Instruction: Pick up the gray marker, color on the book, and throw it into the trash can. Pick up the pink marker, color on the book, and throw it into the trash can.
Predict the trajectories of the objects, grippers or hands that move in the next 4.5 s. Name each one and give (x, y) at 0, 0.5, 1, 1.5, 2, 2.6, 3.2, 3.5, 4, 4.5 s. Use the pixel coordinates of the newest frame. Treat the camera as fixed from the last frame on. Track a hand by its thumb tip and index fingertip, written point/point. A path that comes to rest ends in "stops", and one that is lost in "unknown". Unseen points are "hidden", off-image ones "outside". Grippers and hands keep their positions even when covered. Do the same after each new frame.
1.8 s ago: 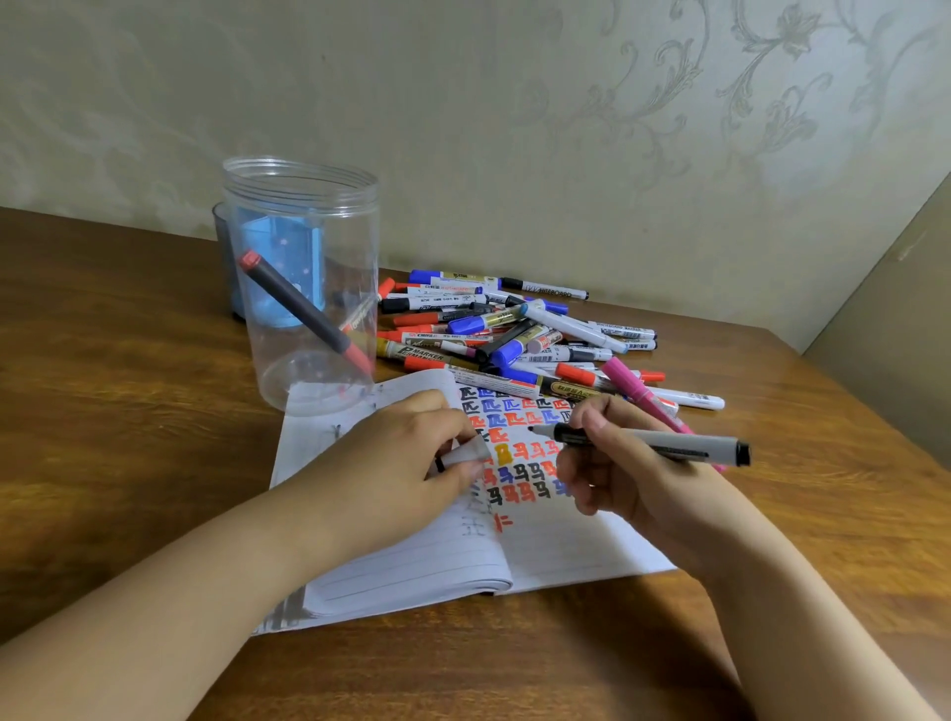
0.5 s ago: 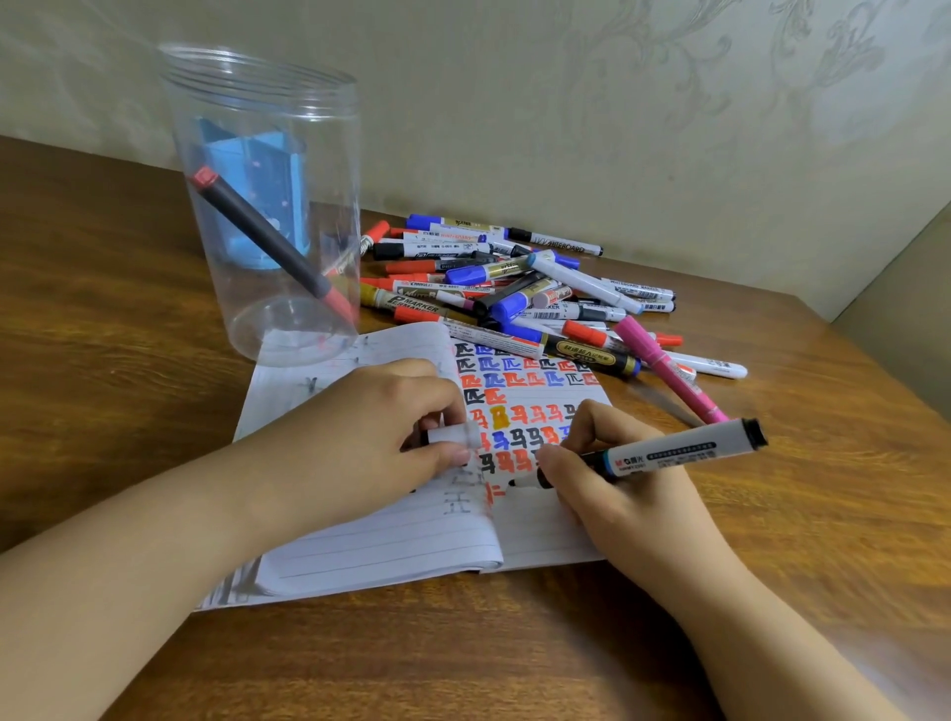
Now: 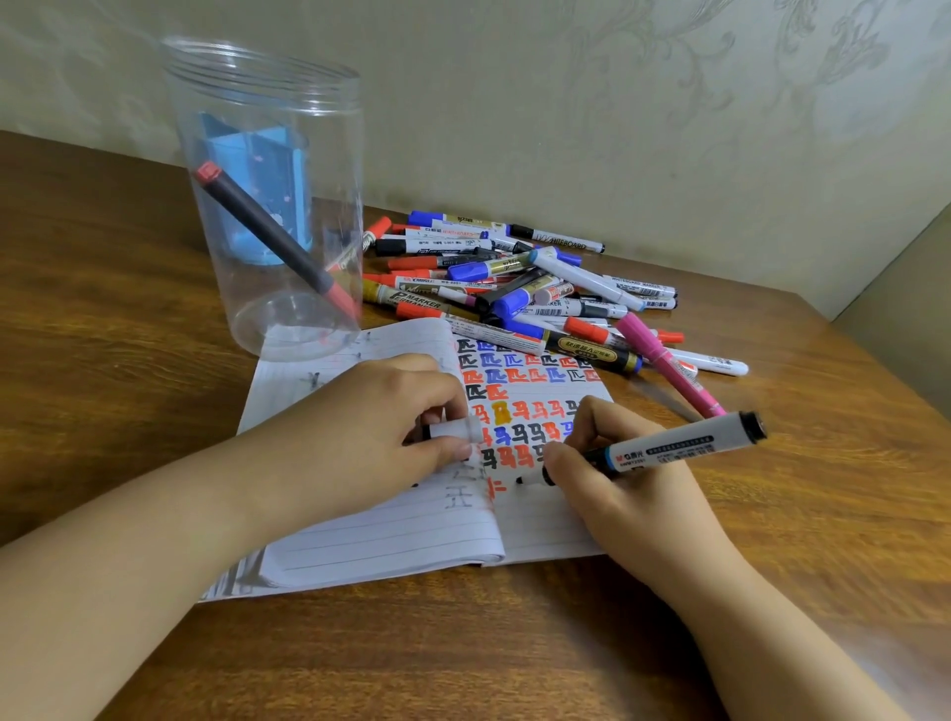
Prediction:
gray marker: (645, 452) (667, 445) (646, 432) (600, 421) (598, 364) hidden hidden hidden hidden hidden
pink marker: (670, 367) (670, 367) (670, 367) (670, 367) (670, 367) (670, 367) (670, 367) (670, 367) (670, 367) (655, 351)
gray marker cap: (452, 431) (456, 427) (500, 442) (488, 435) (464, 389) hidden hidden hidden hidden hidden
left hand: (482, 448)/(477, 433) (488, 443)/(483, 429) (531, 461)/(534, 450) (519, 437)/(526, 439) (503, 387)/(509, 378) unknown
right hand: (538, 442)/(579, 470) (560, 432)/(598, 463) (526, 418)/(562, 440) (620, 383)/(636, 420) (793, 272)/(649, 322) unknown

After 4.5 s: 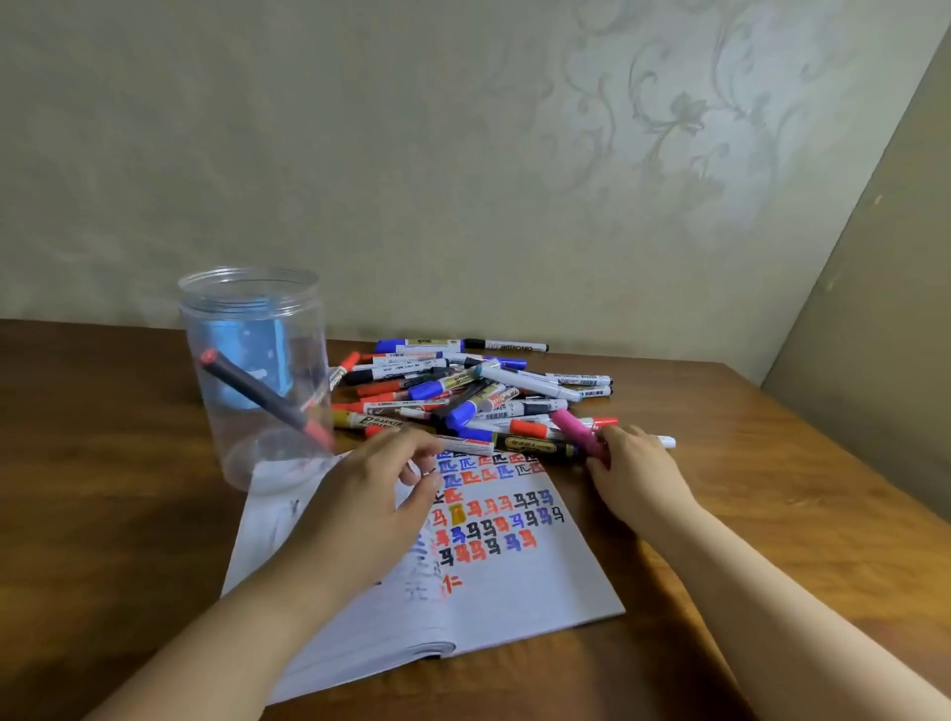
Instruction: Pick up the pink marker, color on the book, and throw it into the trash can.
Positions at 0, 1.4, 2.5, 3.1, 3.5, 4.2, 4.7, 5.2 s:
pink marker: (585, 439) (476, 532) (583, 513) (573, 530) (580, 533) (624, 497) (571, 494) (561, 496)
pink marker cap: hidden hidden (424, 492) (427, 499) (428, 501) (432, 498) (462, 525) (471, 520)
left hand: (440, 469)/(453, 445) (484, 528)/(476, 547) (449, 485)/(447, 461) (451, 491)/(445, 476) (452, 494)/(445, 479) (460, 500)/(465, 477) (493, 536)/(509, 514) (501, 532)/(509, 486)
right hand: (596, 450)/(599, 442) (466, 551)/(446, 515) (510, 486)/(501, 527) (477, 536)/(511, 554) (480, 543)/(519, 558) (523, 478)/(546, 511) (499, 514)/(521, 514) (554, 462)/(574, 492)

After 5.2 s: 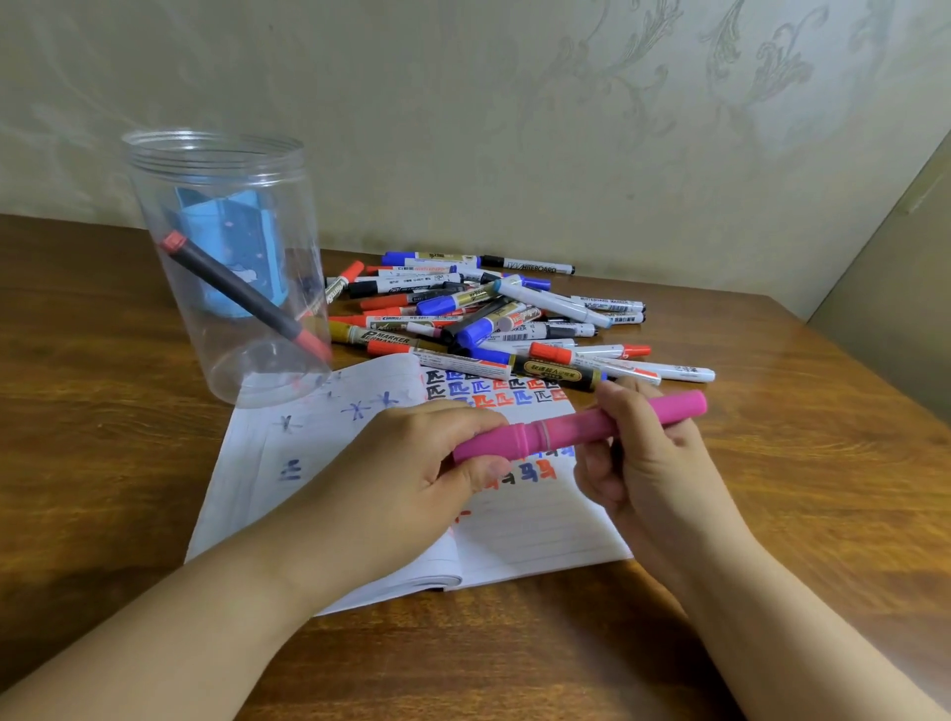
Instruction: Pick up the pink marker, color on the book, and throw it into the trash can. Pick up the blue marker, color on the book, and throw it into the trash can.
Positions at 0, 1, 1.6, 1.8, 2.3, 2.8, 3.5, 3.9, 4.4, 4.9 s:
pink marker: (580, 428) (250, 437) outside outside outside hidden hidden hidden hidden hidden
blue marker: (496, 323) (496, 323) (496, 323) (496, 323) (496, 323) (496, 323) (477, 321) (459, 389) (468, 445) (468, 450)
pink marker cap: (487, 444) outside hidden hidden hidden hidden hidden hidden hidden hidden
left hand: (523, 460)/(533, 409) outside unknown
right hand: (588, 385)/(611, 420) outside unknown

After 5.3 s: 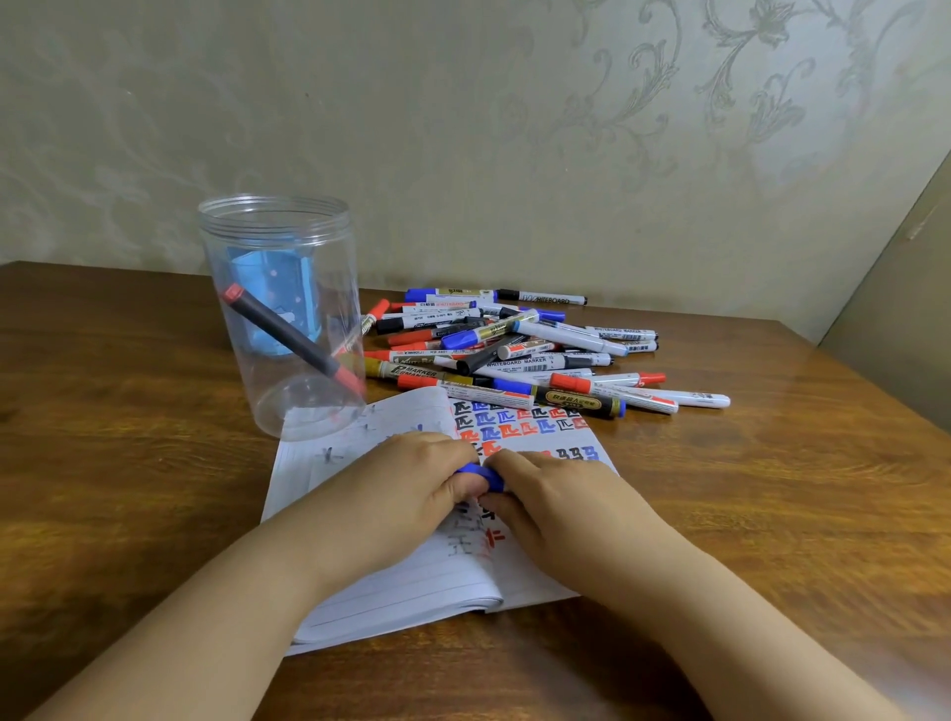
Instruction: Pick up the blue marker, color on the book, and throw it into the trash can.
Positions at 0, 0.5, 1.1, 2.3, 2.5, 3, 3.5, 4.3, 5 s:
blue marker: (495, 479) (557, 461) (612, 445) (596, 492) (599, 492) (605, 486) (653, 460) (565, 453) (551, 424)
blue marker cap: hidden (460, 443) (456, 448) (466, 468) (465, 468) (464, 468) (485, 464) (490, 466) (463, 427)
left hand: (491, 465)/(480, 476) (473, 430)/(463, 435) (475, 453)/(472, 425) (486, 478)/(476, 458) (489, 480)/(474, 457) (488, 482)/(476, 457) (506, 484)/(513, 454) (508, 476)/(513, 421) (494, 439)/(503, 412)
right hand: (473, 484)/(479, 469) (533, 460)/(520, 388) (550, 432)/(551, 441) (518, 487)/(561, 512) (521, 496)/(565, 515) (535, 486)/(572, 506) (571, 431)/(605, 461) (605, 421)/(593, 454) (608, 397)/(563, 399)

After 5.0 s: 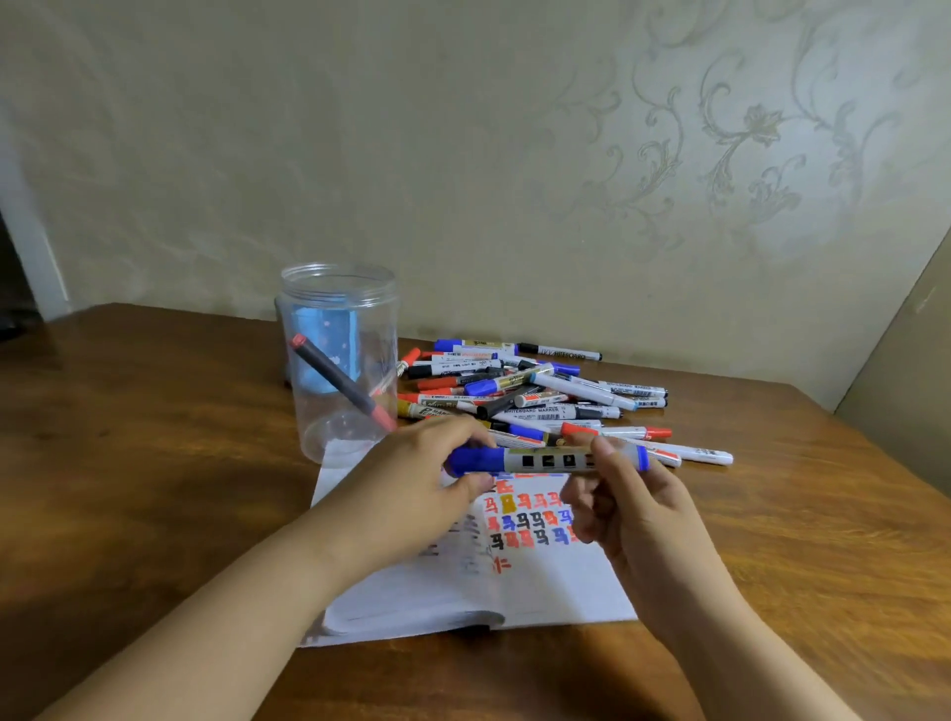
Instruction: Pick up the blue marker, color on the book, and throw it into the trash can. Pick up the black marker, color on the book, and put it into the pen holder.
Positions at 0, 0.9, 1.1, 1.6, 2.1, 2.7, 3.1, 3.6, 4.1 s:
black marker: (504, 401) hidden hidden hidden hidden (491, 403) (475, 420) (488, 492) (517, 504)

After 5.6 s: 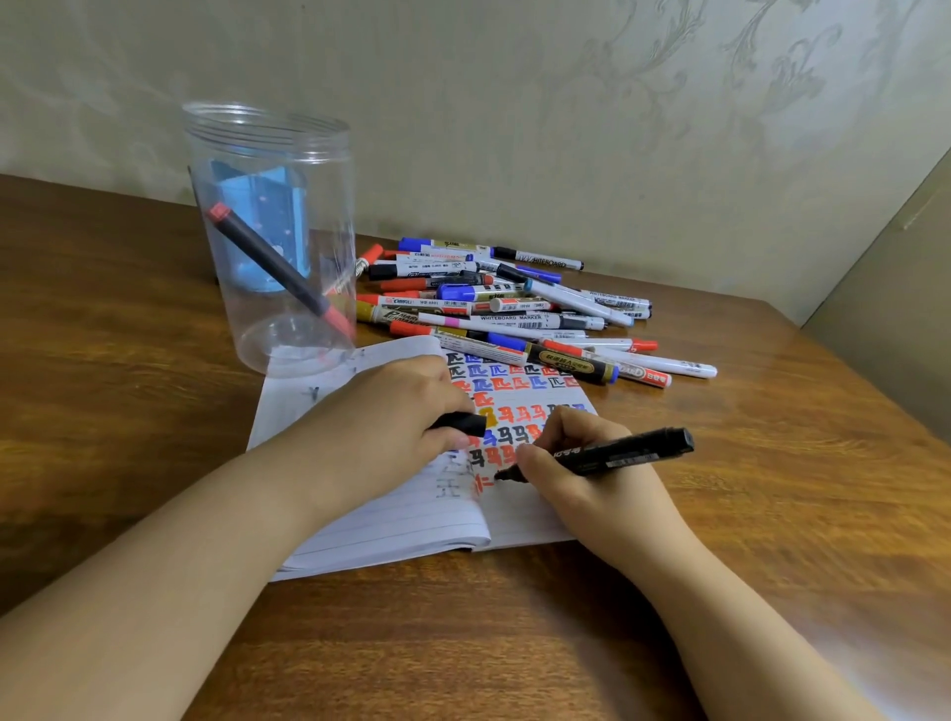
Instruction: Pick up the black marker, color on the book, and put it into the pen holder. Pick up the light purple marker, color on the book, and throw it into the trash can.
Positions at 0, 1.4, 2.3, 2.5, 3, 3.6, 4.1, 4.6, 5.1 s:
black marker: (597, 456) (627, 359) (545, 370) (550, 379) (519, 352) (321, 30) (311, 266) stops
left hand: (478, 433)/(489, 404) (455, 394)/(467, 370) (475, 387)/(477, 383) (472, 407)/(473, 401) (458, 361)/(465, 350) (231, 268)/(232, 215) (277, 300)/(294, 265) (422, 336)/(426, 311) (396, 377)/(393, 354)
right hand: (513, 448)/(542, 472) (529, 340)/(550, 358) (504, 344)/(532, 376) (500, 352)/(527, 384) (510, 313)/(509, 363) outside (344, 107)/(351, 114) (473, 318)/(465, 309) (445, 305)/(454, 297)

